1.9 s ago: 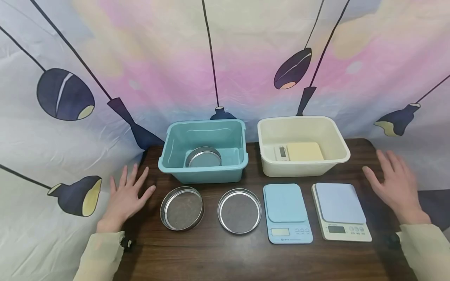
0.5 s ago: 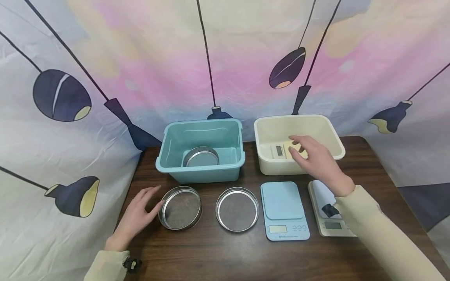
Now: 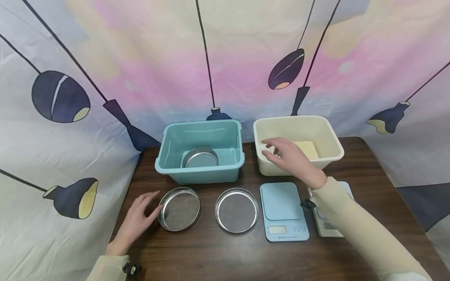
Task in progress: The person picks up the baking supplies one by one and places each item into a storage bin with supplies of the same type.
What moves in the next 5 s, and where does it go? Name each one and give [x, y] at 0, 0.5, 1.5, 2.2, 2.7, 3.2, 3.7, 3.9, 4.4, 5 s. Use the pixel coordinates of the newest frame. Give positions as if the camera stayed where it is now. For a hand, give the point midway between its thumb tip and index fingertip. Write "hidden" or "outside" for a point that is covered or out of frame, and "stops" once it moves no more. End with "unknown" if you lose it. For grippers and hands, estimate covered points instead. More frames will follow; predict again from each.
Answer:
round metal sieve: [179, 209] [179, 209] [179, 209] [179, 210] [181, 213] [185, 214] [188, 212] [189, 209] [190, 200] [185, 167]
left hand: [154, 200] [153, 202] [155, 206] [152, 210] [154, 210] [158, 208] [161, 203] [161, 199] [164, 188] [158, 159]
right hand: [257, 148] [241, 151] [234, 153] stops

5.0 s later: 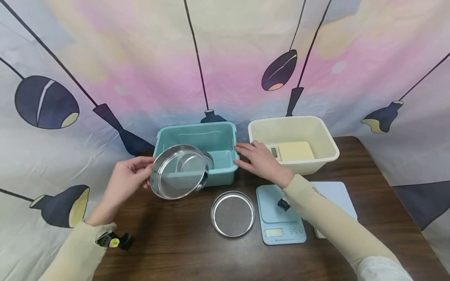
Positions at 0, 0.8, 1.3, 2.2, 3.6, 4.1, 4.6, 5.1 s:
round metal sieve: [179, 172] [176, 135] [182, 135] [187, 146] [190, 159] stops
left hand: [150, 164] [150, 127] [158, 126] [166, 134] [172, 138] [171, 138] [177, 143] [181, 152]

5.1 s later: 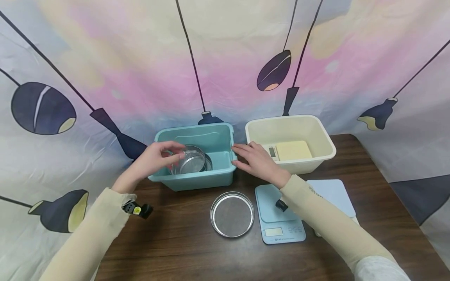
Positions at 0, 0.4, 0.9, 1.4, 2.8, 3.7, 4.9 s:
left hand: [178, 154] [182, 163] [186, 174] [192, 186] [207, 210] [208, 209] [204, 211]

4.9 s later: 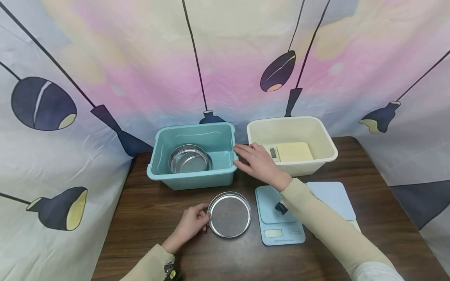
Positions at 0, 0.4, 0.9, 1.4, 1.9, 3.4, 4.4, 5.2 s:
round metal sieve: [229, 215] [226, 216] [223, 216] [226, 218] [219, 217] [202, 177] [184, 139] [183, 145]
left hand: [204, 211] [200, 211] [197, 210] [199, 211] [191, 208] [172, 166] [157, 130] [160, 133]

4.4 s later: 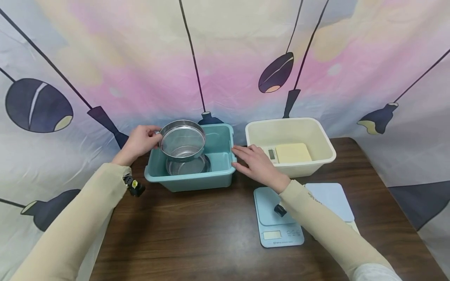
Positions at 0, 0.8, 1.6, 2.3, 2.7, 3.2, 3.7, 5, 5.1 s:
round metal sieve: [182, 140] [181, 146] [184, 157] [195, 158] stops
left hand: [155, 132] [158, 135] [162, 138] [162, 139] [162, 141] [167, 143] [188, 146] [243, 163] [247, 164]

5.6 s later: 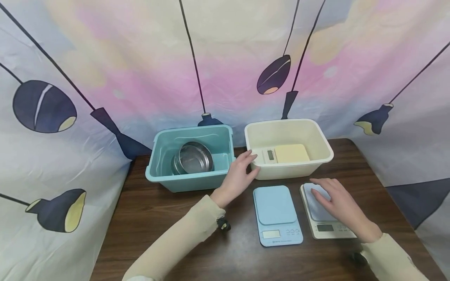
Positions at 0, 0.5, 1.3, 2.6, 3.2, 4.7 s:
left hand: [253, 162] [251, 155] [250, 156] [252, 154] [249, 151] [249, 151]
right hand: [307, 188] [320, 193] [324, 195] [339, 208] [340, 215] [343, 230]

